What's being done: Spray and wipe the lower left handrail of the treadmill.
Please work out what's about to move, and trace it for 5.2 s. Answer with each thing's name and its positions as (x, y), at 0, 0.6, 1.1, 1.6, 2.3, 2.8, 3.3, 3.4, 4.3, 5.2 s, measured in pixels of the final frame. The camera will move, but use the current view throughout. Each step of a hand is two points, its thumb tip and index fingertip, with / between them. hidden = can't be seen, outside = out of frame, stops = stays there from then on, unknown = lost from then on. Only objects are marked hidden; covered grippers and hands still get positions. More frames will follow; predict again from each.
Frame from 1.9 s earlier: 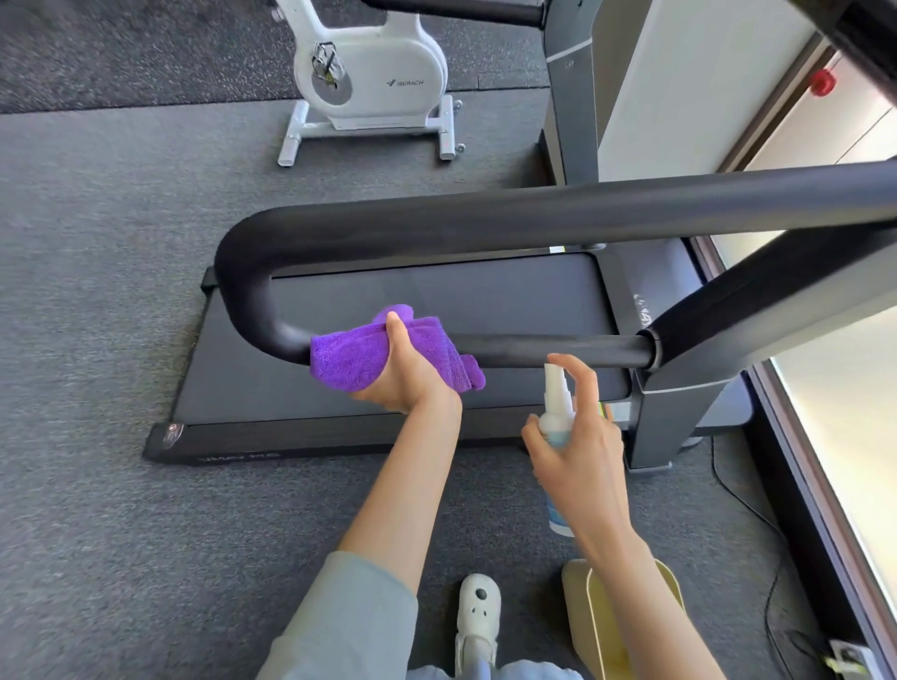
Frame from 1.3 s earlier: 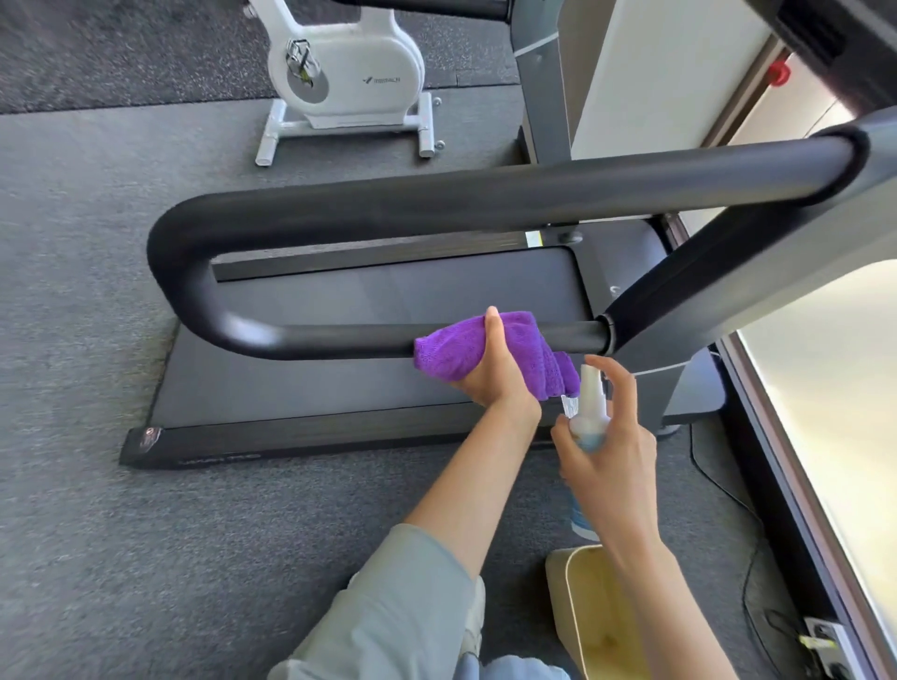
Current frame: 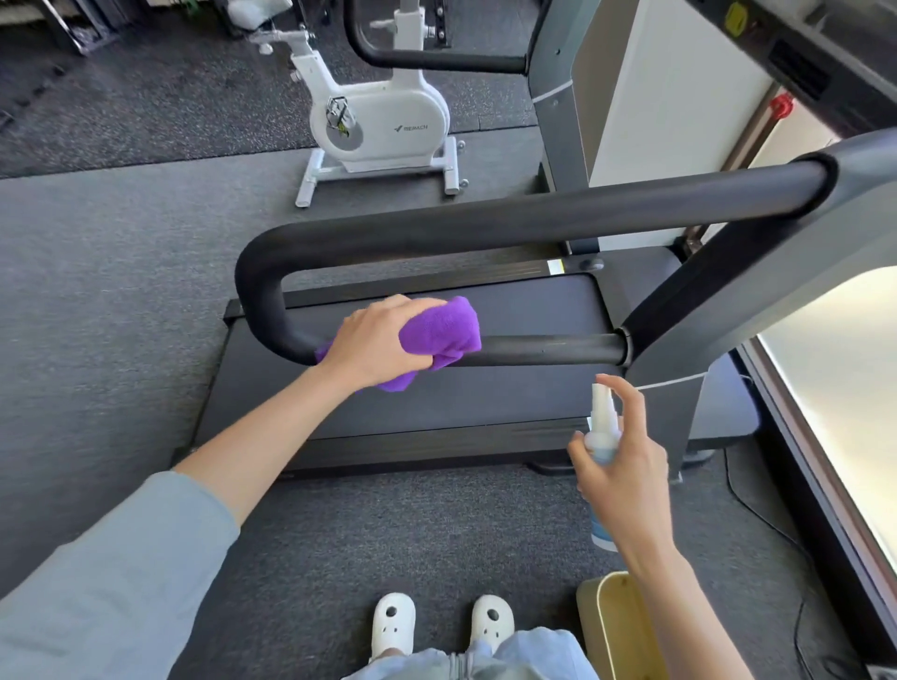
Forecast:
purple towel: (418, 338) (407, 357) (419, 353) (379, 353) (383, 354) (530, 351) (453, 354) (453, 356) (384, 355) (483, 355)
small spray bottle with blue label: (604, 465) (586, 452) (574, 428) (555, 413) (555, 390) (635, 426) (642, 433) (647, 437) (608, 419) (615, 437)
left hand: (435, 358)/(446, 297) (434, 336)/(445, 310) (477, 329)/(450, 320) (425, 343)/(396, 311) (426, 332)/(397, 315) (593, 336)/(556, 309) (496, 372)/(484, 320) (507, 365)/(493, 318) (435, 338)/(405, 313) (539, 361)/(516, 314)
right hand: (575, 436)/(593, 382) (562, 428)/(576, 374) (552, 407)/(565, 353) (531, 388)/(545, 335) (535, 370)/(544, 317) (611, 398)/(638, 350) (619, 403)/(648, 356) (625, 407)/(656, 360) (584, 393)/(605, 342) (592, 406)/(619, 351)

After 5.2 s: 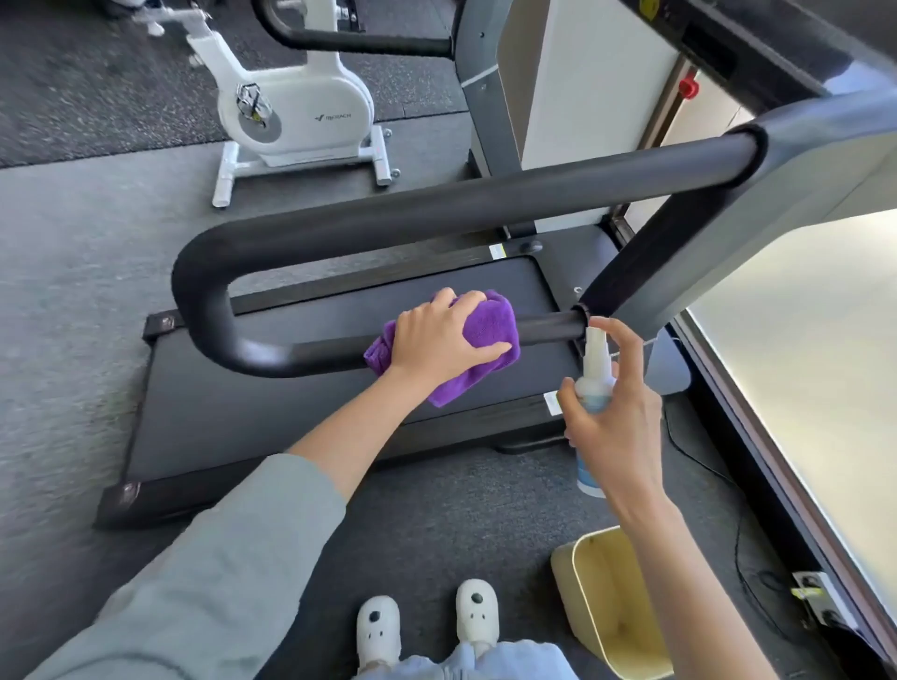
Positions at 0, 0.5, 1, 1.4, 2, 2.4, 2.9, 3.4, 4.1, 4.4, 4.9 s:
purple towel: (451, 345) (389, 353) (300, 361) (219, 381) (321, 371) (443, 355) (500, 376) (395, 425) (297, 236) (308, 244) (501, 205)
small spray bottle with blue label: (594, 409) (547, 420) (507, 407) (478, 413) (490, 421) (562, 415) (638, 430) (587, 446) (612, 409) (584, 395) (596, 379)
left hand: (508, 345)/(478, 300) (455, 342)/(415, 302) (362, 366)/(329, 328) (244, 357)/(160, 359) (303, 330)/(276, 395) (425, 316)/(403, 371) (491, 339)/(461, 375) (435, 393)/(354, 375) (390, 208)/(290, 137) (358, 221)/(313, 120) (583, 161)/(517, 140)
right hand: (568, 382)/(590, 326) (523, 392)/(540, 338) (481, 383)/(488, 325) (451, 394)/(448, 336) (463, 402)/(463, 347) (531, 397)/(540, 341) (603, 405)/(628, 352) (549, 405)/(578, 345) (574, 376)/(597, 308) (549, 368)/(565, 298) (562, 354)/(579, 286)

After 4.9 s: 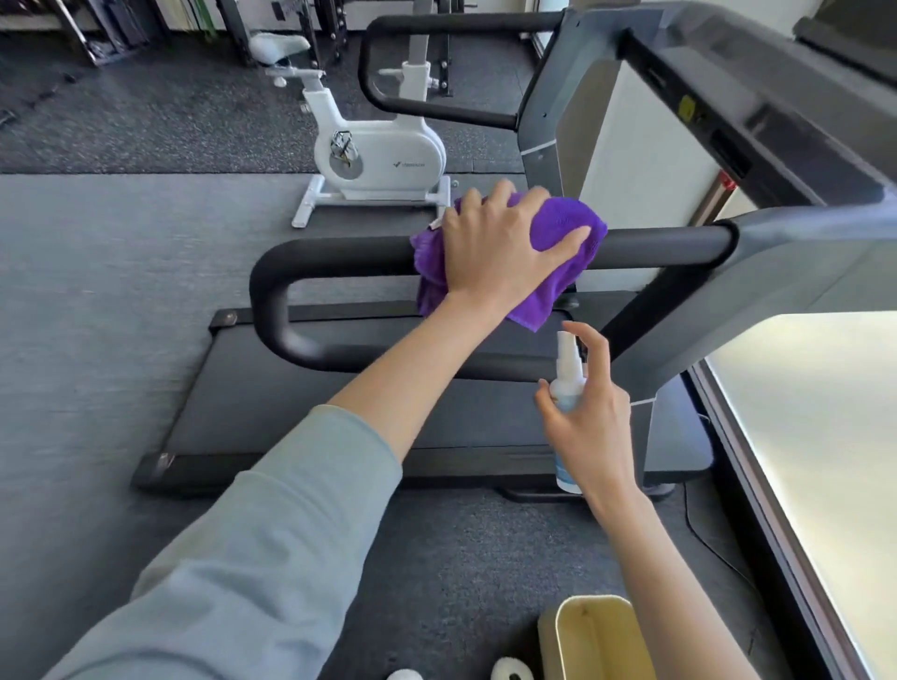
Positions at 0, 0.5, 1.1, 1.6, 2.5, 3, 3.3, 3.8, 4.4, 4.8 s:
purple towel: (510, 255) (354, 258) (579, 250) (639, 247) (639, 248) (368, 254) (312, 255) (261, 289) (337, 363) (444, 371)
small spray bottle with blue label: (568, 409) (561, 391) (670, 410) (717, 419) (696, 411) (580, 405) (568, 434) (522, 446) (562, 432) (636, 427)
left hand: (576, 231)/(530, 208) (408, 210)/(364, 202) (644, 222)/(597, 195) (724, 216)/(666, 197) (704, 268)/(682, 185) (415, 281)/(385, 203) (354, 280)/(313, 199) (300, 284)/(221, 265) (332, 325)/(302, 376) (441, 336)/(422, 382)
right hand: (544, 385)/(562, 328) (538, 367)/(557, 314) (643, 381)/(677, 331) (691, 390)/(724, 343) (671, 383)/(703, 332) (558, 377)/(578, 326) (547, 405)/(570, 353) (502, 420)/(517, 367) (537, 413)/(549, 362) (606, 409)/(620, 361)

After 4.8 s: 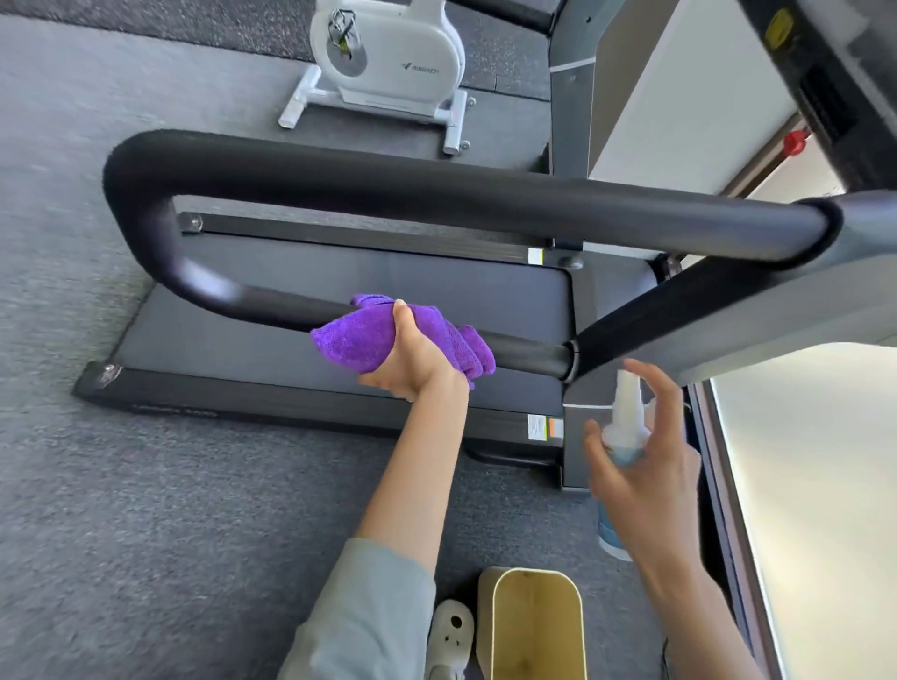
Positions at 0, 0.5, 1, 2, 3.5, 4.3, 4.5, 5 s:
purple towel: (401, 339) (538, 368) (434, 392) (329, 202) (559, 313) (618, 335) (597, 316) (523, 300)
small spray bottle with blue label: (622, 461) (696, 481) (669, 475) (594, 442) (746, 524) (724, 501) (714, 497) (682, 492)
left hand: (401, 296)/(373, 347) (557, 324)/(510, 362) (415, 337)/(415, 343) (289, 105)/(294, 169) (601, 275)/(543, 270) (642, 308)/(621, 301) (631, 273)/(610, 261) (539, 291)/(549, 239)
right hand: (588, 427)/(620, 373) (657, 445)/(697, 394) (630, 438)/(671, 380) (563, 403)/(602, 342) (709, 474)/(775, 428) (690, 456)/(749, 405) (682, 453)/(738, 401) (655, 449)/(703, 401)

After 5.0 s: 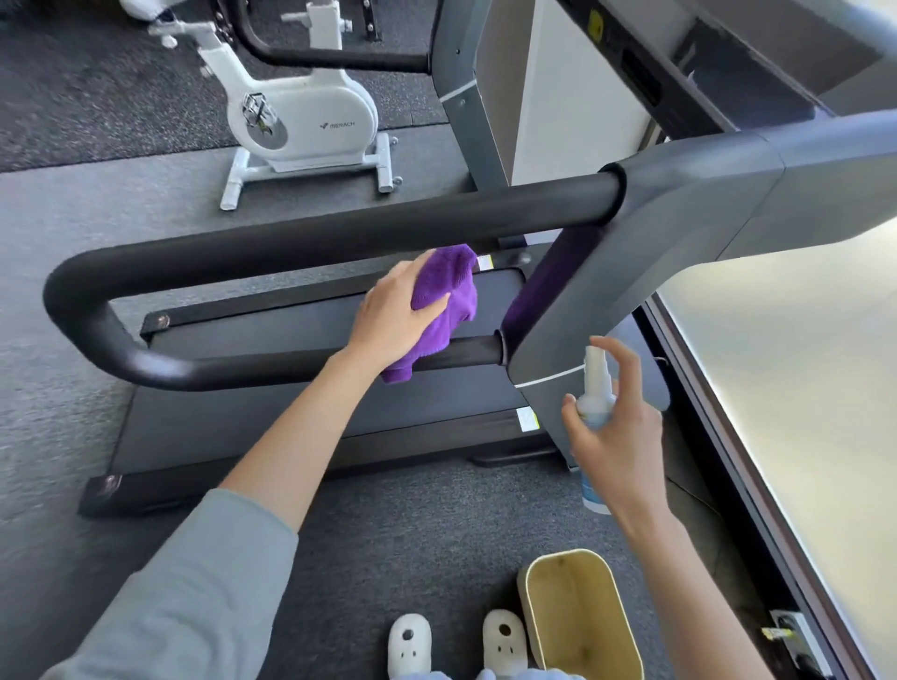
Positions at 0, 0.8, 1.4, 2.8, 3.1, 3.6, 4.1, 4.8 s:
purple towel: (435, 306) (346, 365) (337, 364) (81, 379) (127, 361) (75, 328) (87, 313) (167, 389)
small spray bottle with blue label: (596, 426) (516, 424) (477, 433) (411, 451) (414, 442) (434, 435) (406, 428) (403, 470)
left hand: (444, 294)/(440, 249) (400, 363)/(369, 335) (392, 340)/(367, 335) (20, 355)/outside (145, 316)/(48, 333) (117, 299)/(4, 278) (125, 304)/(45, 281) (168, 354)/(112, 372)
right hand: (569, 397)/(589, 346) (491, 401)/(500, 348) (455, 408)/(462, 354) (386, 425)/(385, 367) (392, 417)/(390, 363) (409, 411)/(410, 355) (382, 406)/(380, 350) (382, 442)/(381, 387)

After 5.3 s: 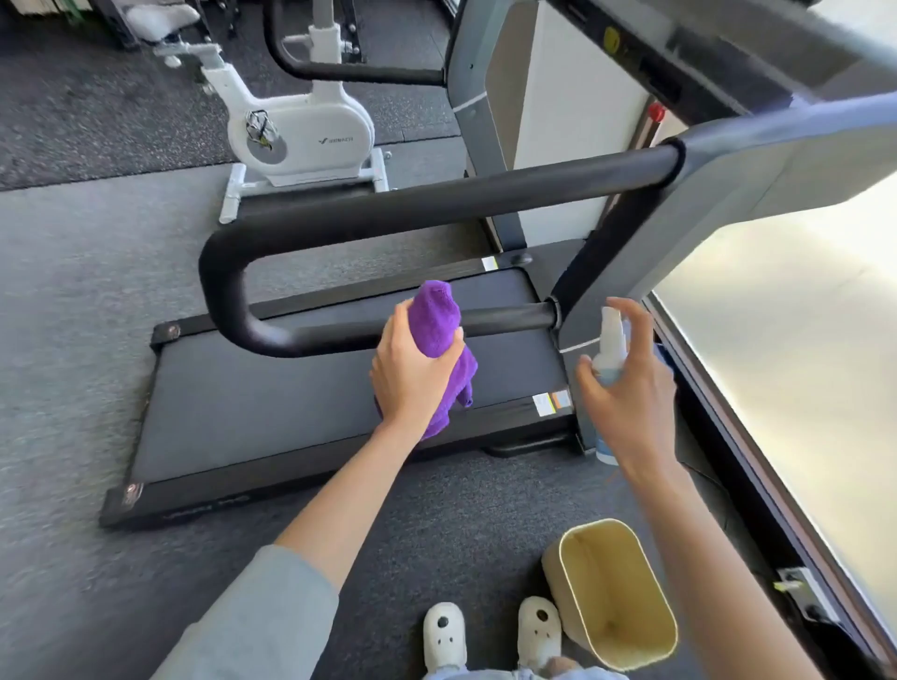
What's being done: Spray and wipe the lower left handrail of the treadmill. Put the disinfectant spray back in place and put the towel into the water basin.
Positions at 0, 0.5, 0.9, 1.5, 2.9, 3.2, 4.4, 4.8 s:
purple towel: (436, 353) (687, 157) (712, 147) (712, 143) (722, 145) stops
small spray bottle with blue label: (611, 383) (812, 339) (818, 309) (790, 290) outside outside (831, 21) outside
left hand: (458, 328)/(422, 309) (748, 139)/(689, 94) (773, 168)/(770, 97) (751, 159)/(779, 80) (783, 148)/(781, 87) stops
right hand: (588, 357)/(609, 306) (769, 307)/(819, 249) (779, 285)/(826, 224) (755, 269)/(798, 212) outside (888, 4)/outside (801, 39)/outside (855, 37)/(860, 27)

